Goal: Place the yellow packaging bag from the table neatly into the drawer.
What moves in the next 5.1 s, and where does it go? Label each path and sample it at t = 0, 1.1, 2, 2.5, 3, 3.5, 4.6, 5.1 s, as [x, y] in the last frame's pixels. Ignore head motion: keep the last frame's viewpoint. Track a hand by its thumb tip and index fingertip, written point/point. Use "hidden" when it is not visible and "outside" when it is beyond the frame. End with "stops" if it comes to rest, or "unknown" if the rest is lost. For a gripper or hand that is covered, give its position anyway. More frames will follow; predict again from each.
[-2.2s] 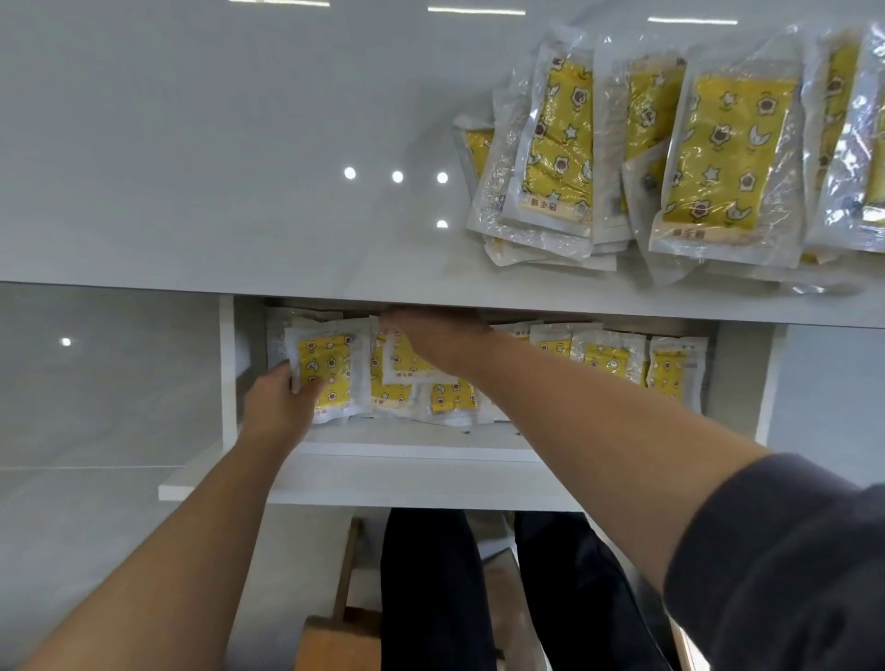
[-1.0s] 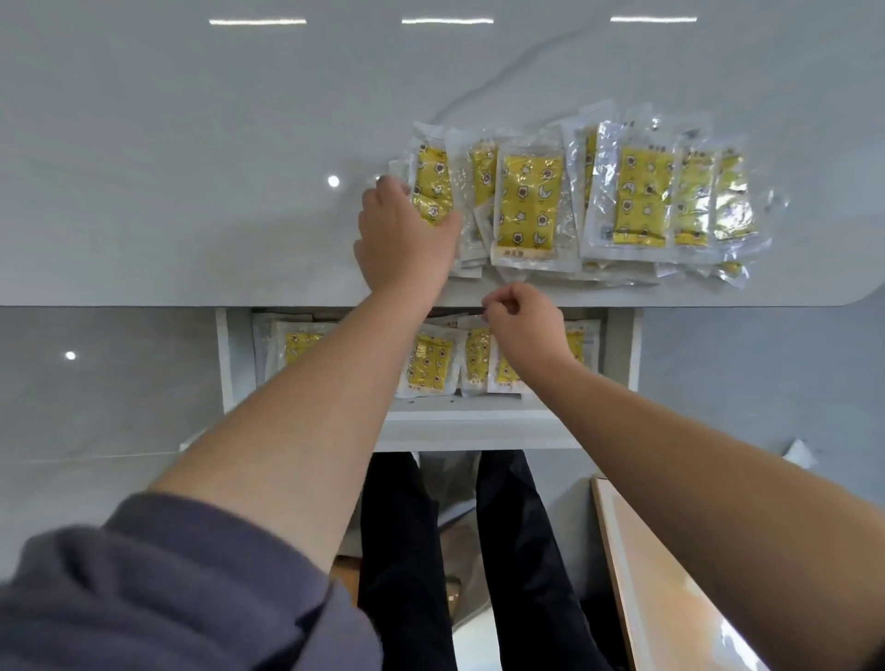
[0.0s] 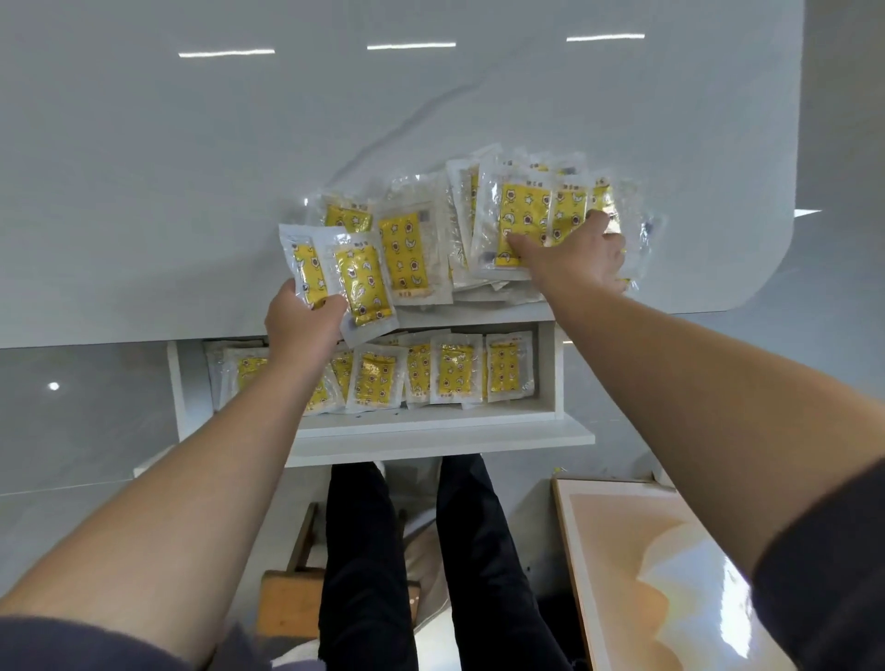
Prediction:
pair of yellow packets in clear wrappers: [342, 279] [344, 318] [326, 373] [342, 380] stops
yellow packet in clear wrapper: [523, 221] [561, 258] [497, 371] stops
pair of yellow packets in clear wrappers: [346, 219] [346, 219] [346, 219] [346, 219] [350, 236] [348, 233] [247, 270] [247, 264]
yellow packet in clear wrapper: [405, 253] [405, 253] [405, 253] [405, 253] [405, 253] [394, 262] [309, 259] [306, 247]
left hand: [337, 298]/[322, 278] [337, 339]/[319, 325] [338, 387]/[314, 378] [345, 370]/[342, 359] [358, 258]/[299, 243] [357, 257]/[290, 246] [220, 277]/[184, 278] [217, 274]/[203, 276]
right hand: [513, 231]/[589, 219] [541, 274]/[551, 271] [497, 383]/[507, 373] [488, 382]/[480, 357] [425, 298]/[416, 293] [417, 274]/[430, 205] [310, 281]/[327, 246] [302, 256]/[349, 211]

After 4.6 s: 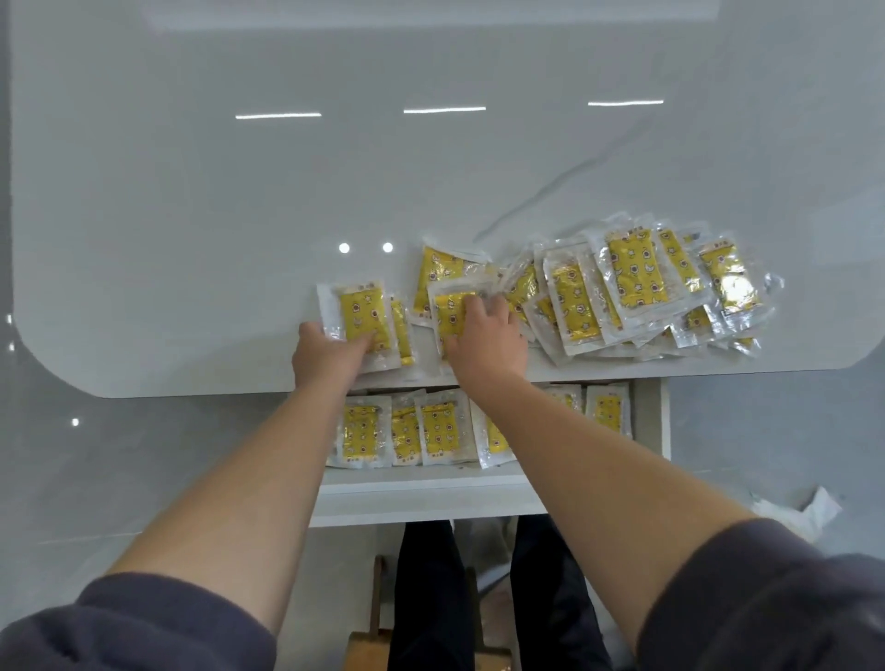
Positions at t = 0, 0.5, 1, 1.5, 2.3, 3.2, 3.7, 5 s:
pair of yellow packets in clear wrappers: [368, 321] [362, 314] [351, 310] [347, 444] [379, 430] [390, 432] [385, 433] [391, 429]
yellow packet in clear wrapper: [455, 315] [449, 303] [427, 277] [421, 425] [489, 430] [493, 425] [514, 426] [514, 426]
left hand: [370, 330]/[329, 330] [362, 327]/[344, 329] [349, 319]/[333, 320] [338, 462]/[338, 446] [359, 449]/[352, 437] [371, 423]/[373, 385] [363, 421]/[381, 377] [489, 415]/[493, 381]
right hand: [454, 335]/[467, 302] [441, 311]/[486, 270] [439, 261]/[452, 255] [415, 410]/[430, 409] [508, 426]/[519, 412] [489, 427]/[474, 385] [432, 429]/[413, 383] [550, 415]/[529, 379]

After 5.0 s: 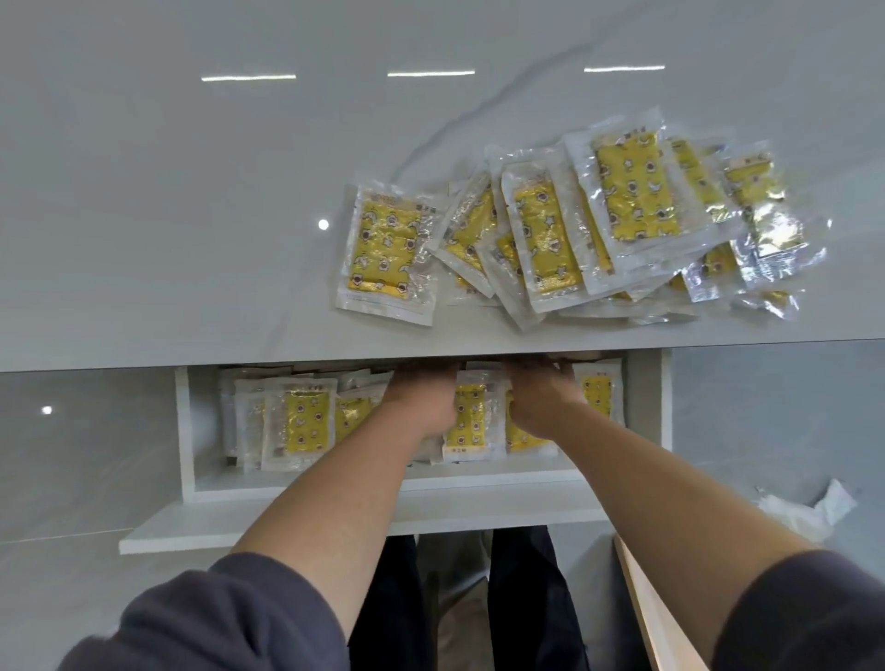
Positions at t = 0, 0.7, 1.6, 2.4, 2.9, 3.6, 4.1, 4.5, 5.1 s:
yellow packet in clear wrapper: [546, 235] [546, 235] [550, 224] [544, 223] [549, 240] [551, 261] [503, 292] [456, 417] [494, 420]
pair of yellow packets in clear wrappers: [636, 187] [636, 187] [642, 177] [634, 200] [621, 220] [649, 238] [654, 279] [588, 409] [591, 407]
left hand: [448, 400]/[455, 358] [511, 387]/[512, 386] [587, 241]/[512, 198] [584, 237]/[531, 229] [591, 254]/[555, 235] [604, 265]/[557, 245] [520, 281]/[488, 257] [463, 405]/[459, 387] [497, 404]/[471, 401]
right hand: [525, 400]/[500, 355] [592, 416]/[562, 394] [613, 272]/[619, 226] [615, 243]/[674, 187] [604, 234]/[619, 210] [609, 255]/[624, 237] [628, 294]/[620, 276] [594, 413]/[563, 395] [591, 404]/[598, 394]

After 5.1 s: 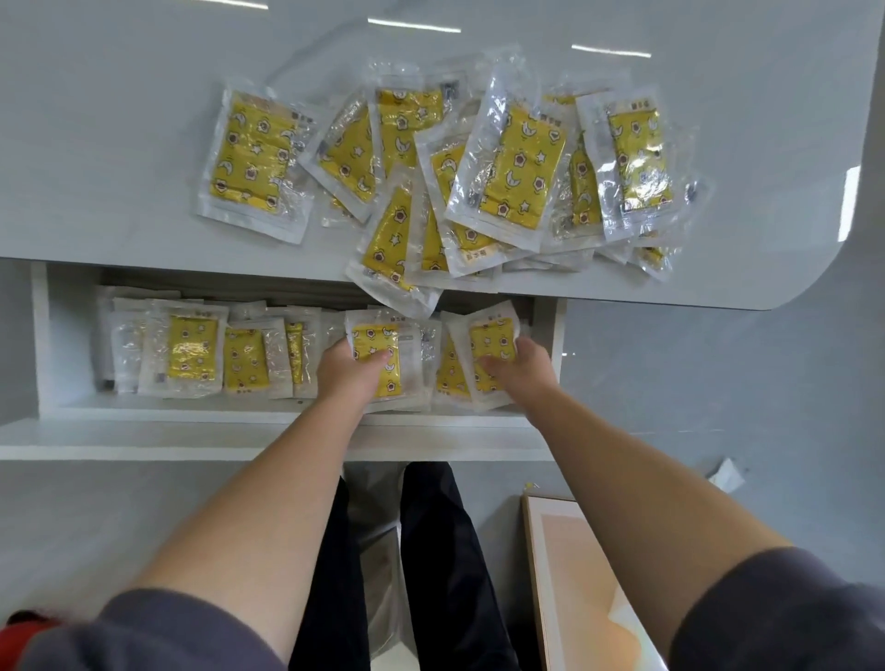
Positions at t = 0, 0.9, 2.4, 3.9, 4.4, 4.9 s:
yellow packet in clear wrapper: [378, 360] [192, 369] [125, 352] stops
pair of yellow packets in clear wrappers: [478, 357] [332, 357] [194, 347] [238, 342] stops
pair of yellow packets in clear wrappers: [396, 242] [396, 242] [396, 242] [408, 247] [406, 243] [307, 215]
pair of yellow packets in clear wrappers: [514, 172] [514, 172] [514, 172] [514, 172] [498, 182] [421, 221]
left hand: [387, 347]/[365, 343] [179, 365]/[161, 353] [162, 348]/[165, 290] [427, 261]/[372, 244] [417, 231]/[402, 225] [336, 214]/[324, 224]
right hand: [482, 356]/[494, 348] [363, 361]/[366, 357] [239, 353]/[230, 297] [477, 287]/[483, 293] [506, 229]/[503, 265] [412, 274]/[421, 278]

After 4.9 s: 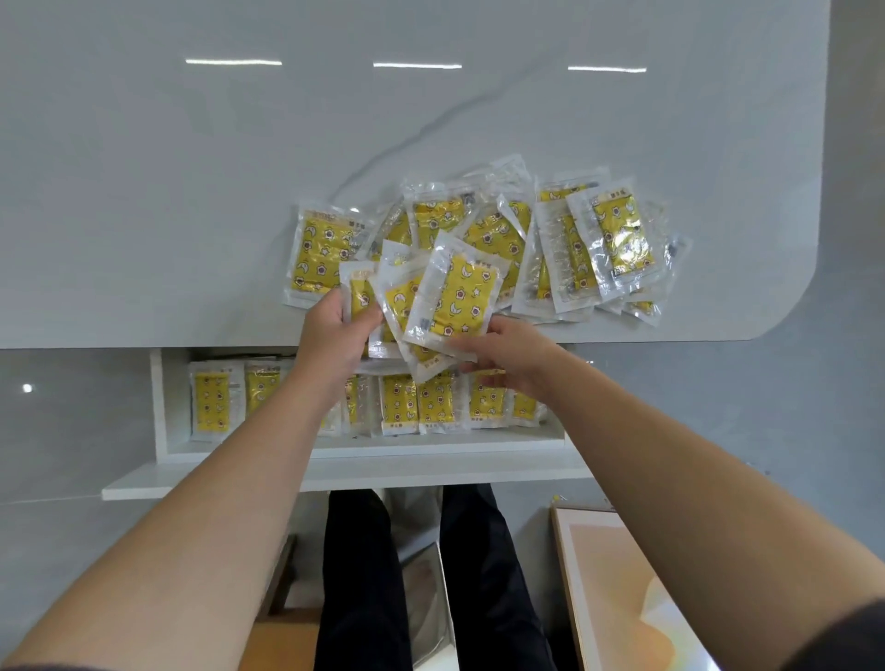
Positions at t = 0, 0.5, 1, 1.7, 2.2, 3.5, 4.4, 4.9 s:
pair of yellow packets in clear wrappers: [368, 304] [368, 398] [376, 394] [383, 392] [399, 401] stops
pair of yellow packets in clear wrappers: [452, 300] [453, 406] [477, 397] [467, 393] stops
pair of yellow packets in clear wrappers: [574, 250] [574, 250] [574, 250] [574, 250] [574, 250] [571, 257] [503, 280] [386, 312]
yellow packet in clear wrapper: [622, 231] [622, 231] [622, 231] [622, 231] [622, 231] [621, 233] [572, 246] [493, 233]
left hand: [389, 302]/[378, 307] [360, 397]/[349, 381] [373, 398]/[353, 393] [379, 384]/[370, 344] [380, 371]/[381, 376] [560, 250]/[536, 258] [482, 267]/[488, 263] [358, 301]/[359, 293]
right hand: [447, 340]/[454, 340] [454, 430]/[451, 421] [481, 412]/[494, 423] [518, 387]/[510, 350] [475, 392]/[463, 382] [588, 258]/[647, 245] [558, 264]/[565, 263] [509, 251]/[528, 241]

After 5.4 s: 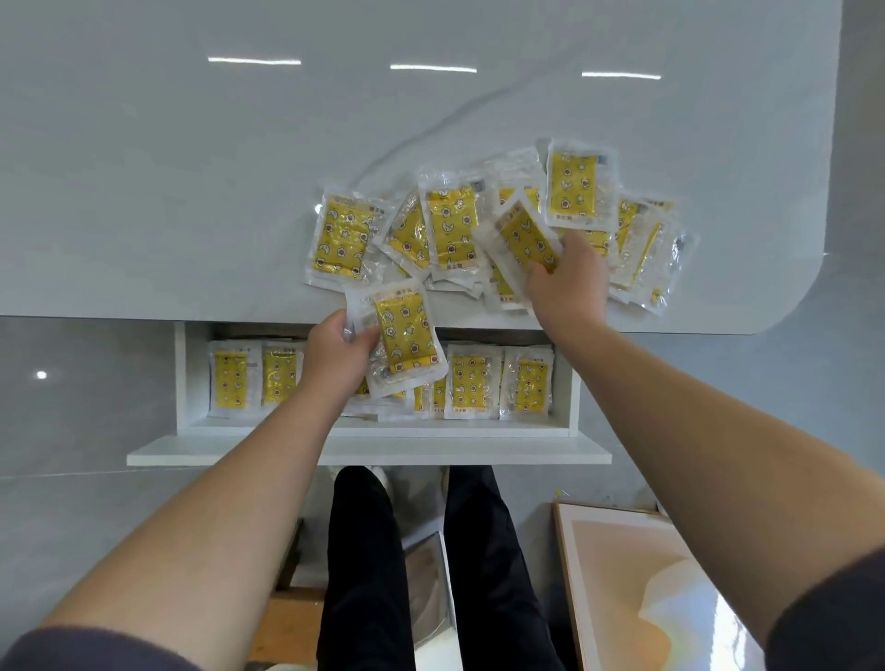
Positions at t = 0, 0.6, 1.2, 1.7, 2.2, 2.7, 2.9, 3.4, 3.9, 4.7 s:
pair of yellow packets in clear wrappers: [401, 336] [440, 386] [408, 376] [425, 389] [409, 393] [405, 381] [410, 380] [404, 377] [363, 365] [363, 365]
yellow packet in clear wrapper: [527, 239] [548, 382] [542, 375] [526, 369] [507, 368] stops
yellow packet in clear wrapper: [454, 226] [454, 226] [454, 226] [454, 226] [454, 226] [454, 226] [454, 226] [454, 226] [454, 226] [495, 216]
left hand: [376, 322]/[378, 315] [417, 370]/[407, 367] [385, 355]/[376, 359] [421, 368]/[419, 375] [398, 376]/[391, 385] [373, 363]/[377, 335] [400, 371]/[410, 328] [391, 377]/[396, 339] [369, 329]/[373, 324] [357, 227]/[347, 225]
right hand: [542, 261]/[547, 259] [536, 394]/[545, 389] [556, 386]/[554, 382] [493, 368]/[479, 327] [442, 357]/[440, 362] [473, 362]/[451, 341] [463, 370]/[442, 329] [458, 370]/[444, 340] [443, 355]/[434, 352] [447, 232]/[459, 215]

